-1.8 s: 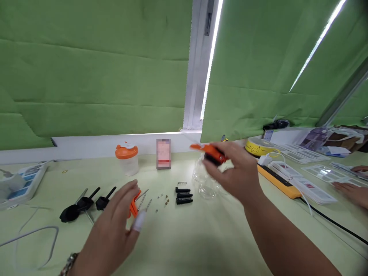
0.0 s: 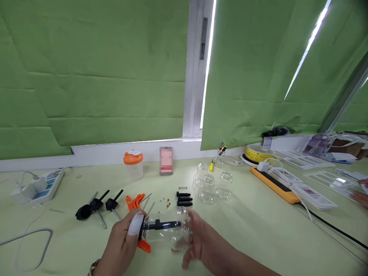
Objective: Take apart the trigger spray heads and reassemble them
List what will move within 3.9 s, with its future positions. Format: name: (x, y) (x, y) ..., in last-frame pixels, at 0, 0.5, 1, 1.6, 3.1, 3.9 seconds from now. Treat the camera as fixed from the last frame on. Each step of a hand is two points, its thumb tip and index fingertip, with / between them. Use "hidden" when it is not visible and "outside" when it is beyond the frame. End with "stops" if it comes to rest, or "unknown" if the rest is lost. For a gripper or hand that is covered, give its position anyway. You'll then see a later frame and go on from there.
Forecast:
clear spray bottle: (170, 230) (171, 235) (168, 234) (188, 215) (237, 201) (237, 201)
black spray head with metal tube: (141, 228) (144, 231) (140, 223) (133, 216) (148, 225) (151, 219)
orange trigger lever: (143, 245) (143, 249) (141, 248) (133, 238) (150, 243) (153, 238)
black pump cylinder: (168, 225) (170, 233) (167, 228) (158, 213) (166, 220) (164, 216)
small brass nozzle tip: hidden hidden hidden (115, 275) outside (137, 274)
left hand: (143, 215)/(145, 229) (146, 217)/(145, 233) (143, 213)/(143, 226) (134, 203)/(132, 221) (154, 211)/(147, 225) (156, 208)/(148, 221)
right hand: (190, 233)/(178, 213) (188, 228)/(177, 217) (185, 262)/(180, 212) (203, 225)/(194, 205) (168, 221)/(163, 221) (166, 218)/(161, 213)

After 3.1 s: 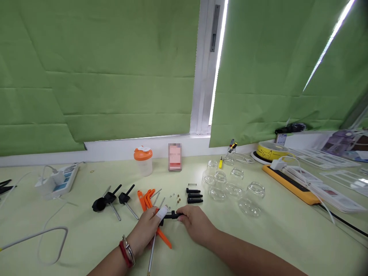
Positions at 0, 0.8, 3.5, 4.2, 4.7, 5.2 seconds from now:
black spray head with metal tube: (161, 219) (164, 214) hidden (162, 230) hidden hidden
orange trigger lever: (164, 237) (166, 232) hidden (160, 252) (161, 255) hidden
black pump cylinder: (178, 215) (176, 208) (176, 207) (189, 202) (189, 202) (196, 207)
small metal coil spring: hidden hidden hidden (180, 212) (195, 204) (195, 204)
small brass nozzle tip: (148, 274) (153, 266) hidden hidden hidden hidden
right hand: (180, 217)/(175, 216) (178, 213)/(173, 209) (178, 213)/(175, 211) (186, 210)/(185, 208) (186, 207)/(187, 205) (194, 214)/(195, 211)

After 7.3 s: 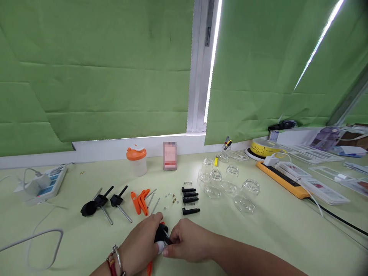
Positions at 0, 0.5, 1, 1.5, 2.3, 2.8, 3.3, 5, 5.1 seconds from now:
black spray head with metal tube: (162, 234) (165, 230) (164, 229) (172, 250) (160, 226) (172, 200) (169, 206) (152, 236) (153, 231)
orange trigger lever: (151, 264) (154, 257) (150, 256) (161, 247) (147, 248) (157, 212) (148, 228) (129, 211) (129, 211)
thin metal piston rod: (167, 235) (171, 231) (171, 228) (177, 225) hidden hidden hidden hidden hidden
left hand: (157, 244)/(163, 228) (165, 238)/(165, 230) (166, 235)/(167, 231) (169, 259)/(178, 249) (160, 239)/(162, 226) (129, 202)/(133, 201) (148, 241)/(157, 220) (154, 262)/(165, 224) (157, 254)/(166, 221)
right hand: (168, 251)/(181, 254) (173, 239)/(175, 241) (174, 233)/(173, 229) (173, 214)/(171, 211) (162, 214)/(158, 206) (173, 206)/(174, 196) (170, 210)/(170, 202) (157, 243)/(160, 242) (158, 238)/(160, 239)

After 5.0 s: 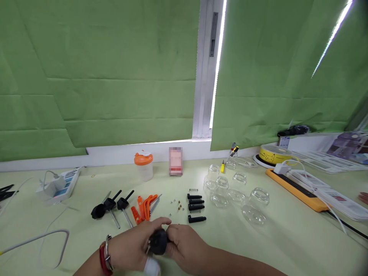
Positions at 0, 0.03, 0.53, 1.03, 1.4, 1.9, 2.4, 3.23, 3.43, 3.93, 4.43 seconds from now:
black spray head with metal tube: (159, 242) (159, 237) (75, 191) (85, 206) (89, 209) stops
orange trigger lever: (136, 215) (136, 215) (136, 215) (136, 215) (136, 215) (136, 215) (137, 219) (139, 226) (140, 221) (139, 212) (139, 212)
left hand: (160, 269)/(171, 230) (163, 260)/(172, 227) (87, 194)/(65, 185) (91, 202)/(85, 204) (96, 200)/(89, 204) (132, 199)/(131, 191) (141, 208)/(148, 203) (128, 225)/(137, 225) (129, 219)/(140, 224) (118, 203)/(124, 194) (118, 206)/(128, 195)
right hand: (163, 249)/(165, 249) (164, 244)/(166, 246) (163, 266)/(154, 244) (164, 268)/(155, 242) (165, 270)/(156, 241) (175, 250)/(167, 234) outside outside outside outside outside

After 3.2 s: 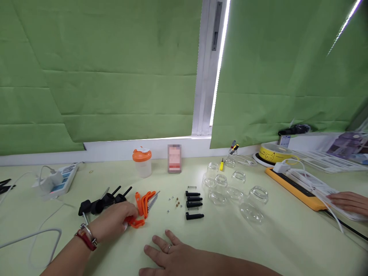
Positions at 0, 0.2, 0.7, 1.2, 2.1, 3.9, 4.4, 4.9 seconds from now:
black spray head with metal tube: (85, 207) (85, 207) (85, 207) (85, 207) (85, 207) (88, 200) (90, 188) (138, 200)
orange trigger lever: (136, 222) (136, 218) (136, 209) (136, 209) (136, 209) (136, 209) (136, 209) hidden
small brass nozzle tip: hidden hidden hidden hidden hidden (96, 225) (115, 210) (169, 213)
left hand: (125, 222)/(134, 221) (126, 216)/(137, 221) (115, 199)/(122, 190) (115, 202)/(125, 192) (109, 209)/(122, 201) (91, 203)/(89, 193) (104, 188)/(96, 189) (146, 199)/(141, 196)
right hand: outside outside/(141, 275) outside/(141, 275) outside/(143, 273) (183, 201)/(178, 196) (183, 206)/(177, 208) (174, 206)/(171, 211) (168, 205)/(168, 222)

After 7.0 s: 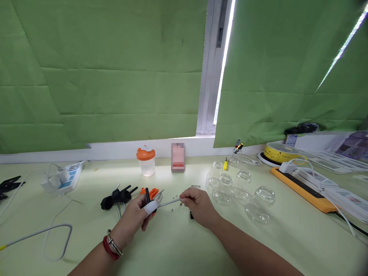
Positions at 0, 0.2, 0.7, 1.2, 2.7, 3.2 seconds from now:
black spray head with metal tube: (148, 204) (150, 203) (151, 205) (151, 212) (159, 232) (159, 231)
small brass nozzle tip: (182, 199) (183, 201) (182, 204) (189, 194) hidden hidden
left hand: (159, 200)/(156, 202) (161, 206)/(147, 181) (150, 208)/(155, 193) (160, 208)/(159, 215) (169, 225)/(167, 232) (169, 224)/(166, 231)
right hand: (183, 199)/(179, 200) (183, 201)/(182, 201) (182, 202)/(183, 203) (189, 193)/(190, 194) (194, 225)/(195, 222) (198, 219)/(197, 217)

